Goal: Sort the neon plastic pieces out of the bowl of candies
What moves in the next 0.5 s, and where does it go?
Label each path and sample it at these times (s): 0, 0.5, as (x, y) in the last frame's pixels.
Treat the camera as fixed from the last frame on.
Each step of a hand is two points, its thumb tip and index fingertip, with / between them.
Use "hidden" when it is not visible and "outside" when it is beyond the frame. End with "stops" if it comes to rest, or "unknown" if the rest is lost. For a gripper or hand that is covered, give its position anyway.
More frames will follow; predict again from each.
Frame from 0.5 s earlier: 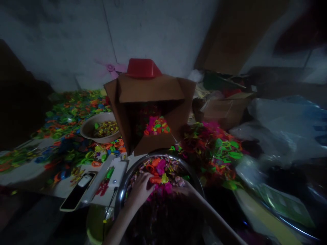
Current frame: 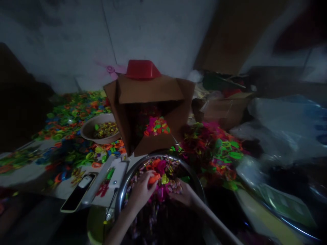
orange plastic piece: (154, 179) (158, 185)
small wrapped candy: (176, 189) (171, 184)
left hand: (155, 181)/(156, 177) (162, 187)/(164, 182)

